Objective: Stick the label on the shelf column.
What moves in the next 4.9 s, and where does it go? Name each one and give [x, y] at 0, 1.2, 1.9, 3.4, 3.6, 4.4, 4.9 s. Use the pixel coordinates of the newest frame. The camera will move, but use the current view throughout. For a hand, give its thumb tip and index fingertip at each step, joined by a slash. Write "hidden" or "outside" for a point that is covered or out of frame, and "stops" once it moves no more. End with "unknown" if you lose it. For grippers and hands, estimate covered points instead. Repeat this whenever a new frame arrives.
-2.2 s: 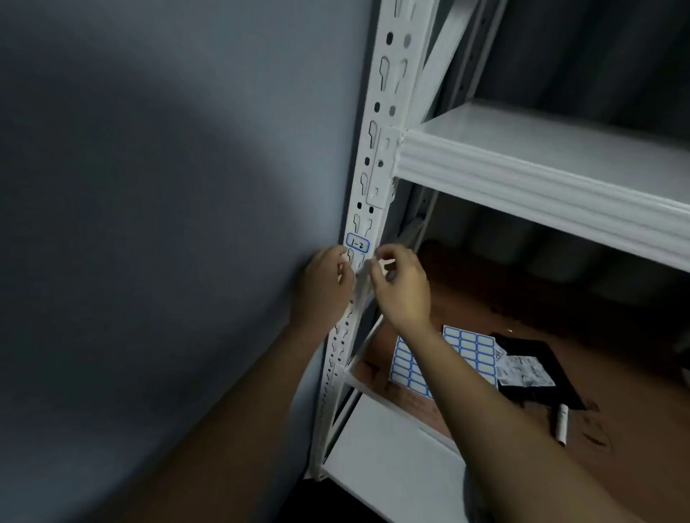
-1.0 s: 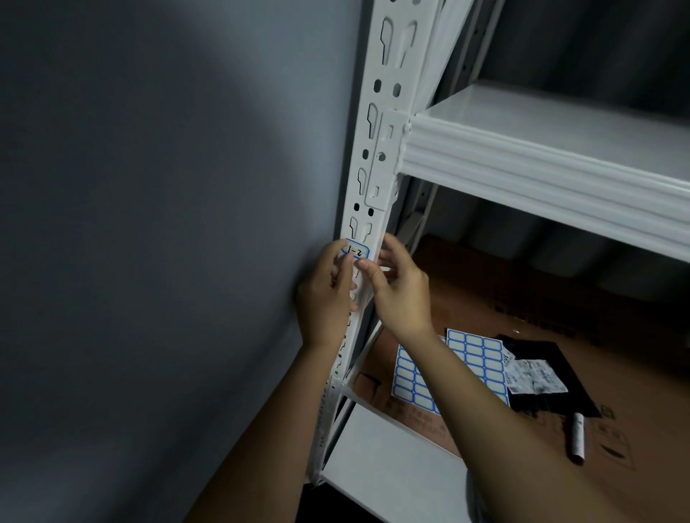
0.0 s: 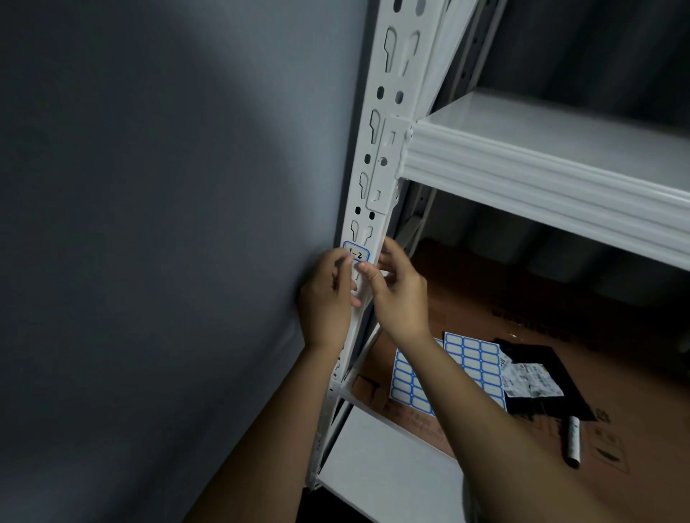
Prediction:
left hand: [345, 255]/[352, 255] [344, 277]/[345, 238] [347, 285]/[343, 234] [351, 245]/[345, 245] [352, 245]/[343, 246] [346, 244]/[344, 245] [343, 246]/[345, 248]

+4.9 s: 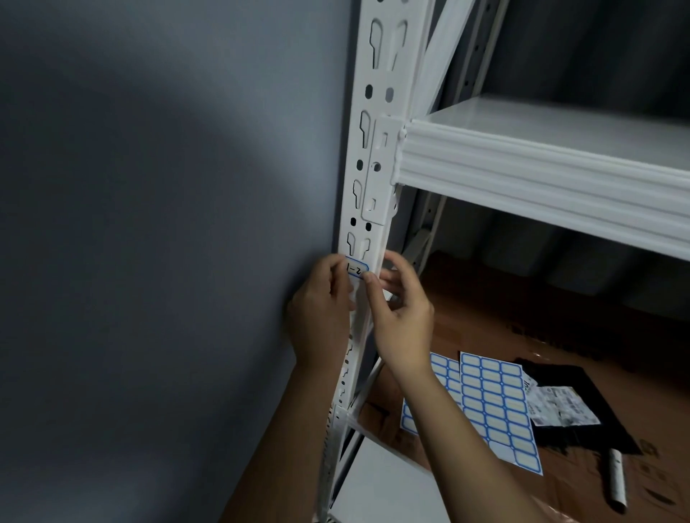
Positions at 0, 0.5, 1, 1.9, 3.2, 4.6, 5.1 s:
left hand: [339, 261]/[343, 263] [338, 263]/[343, 262] [336, 263]/[345, 265] [338, 262]/[346, 264] [338, 316]/[351, 299] [336, 272]/[341, 249] [347, 261]/[370, 244]
right hand: [368, 276]/[379, 252] [368, 275]/[380, 249] [368, 275]/[379, 250] [367, 275]/[377, 254] [355, 250]/[354, 254] [387, 264]/[399, 238] [376, 263]/[372, 238]

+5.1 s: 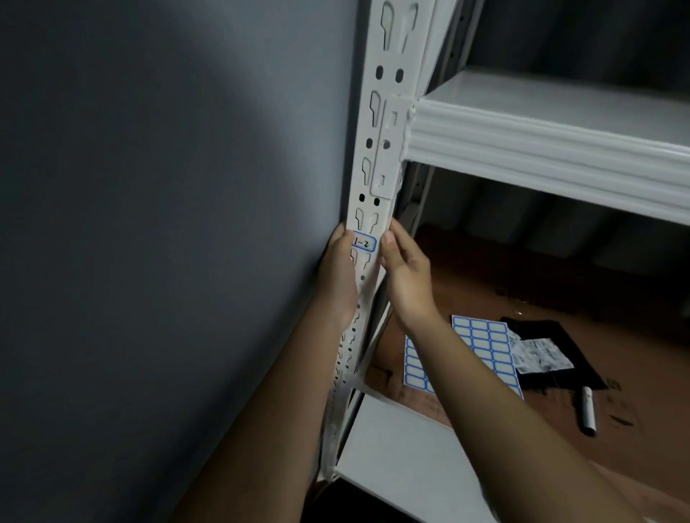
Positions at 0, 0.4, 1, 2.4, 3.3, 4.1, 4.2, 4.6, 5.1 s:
left hand: [354, 236]/[375, 218] [353, 239]/[366, 223] [355, 237]/[369, 224] [346, 229]/[368, 223] [356, 240]/[372, 217] [357, 239]/[372, 218] [357, 241]/[371, 218] [353, 234]/[373, 218] [362, 252]/[371, 217]

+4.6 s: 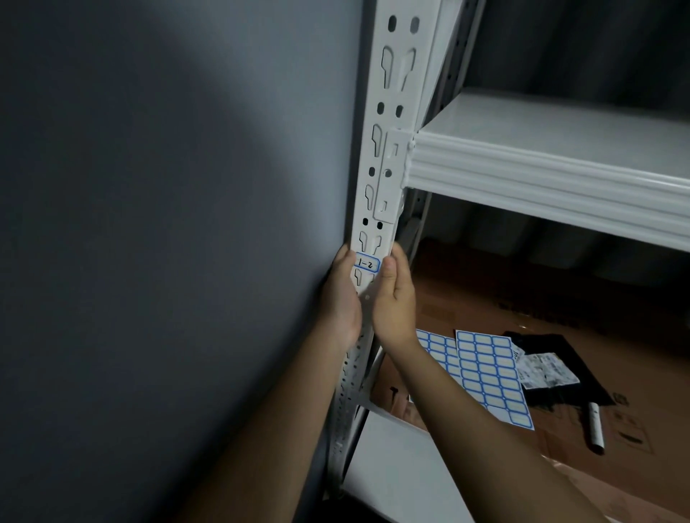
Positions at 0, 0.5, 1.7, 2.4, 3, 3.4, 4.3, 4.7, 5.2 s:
left hand: [357, 255]/[377, 239] [367, 272]/[374, 238] [365, 266]/[374, 237] [362, 261]/[374, 239] stops

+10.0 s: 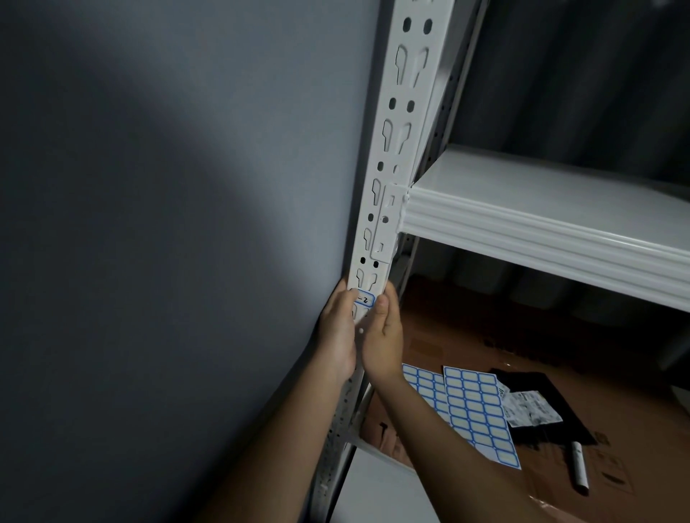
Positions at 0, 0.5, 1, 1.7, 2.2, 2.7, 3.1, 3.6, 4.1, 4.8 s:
left hand: [358, 294]/[370, 273] [358, 293]/[369, 275] [358, 293]/[371, 275] [358, 296]/[370, 274] [357, 295]/[373, 275] [357, 294]/[373, 274] [357, 299]/[370, 272] [358, 305]/[366, 295] [357, 318]/[357, 285] [357, 316]/[361, 293]
right hand: [381, 295]/[369, 278] [381, 294]/[367, 279] [380, 295]/[368, 278] [380, 296]/[368, 279] [380, 295]/[369, 278] [381, 296]/[370, 277] [381, 294]/[368, 277] [357, 286]/[355, 285] [364, 289]/[361, 287] [369, 288]/[357, 287]

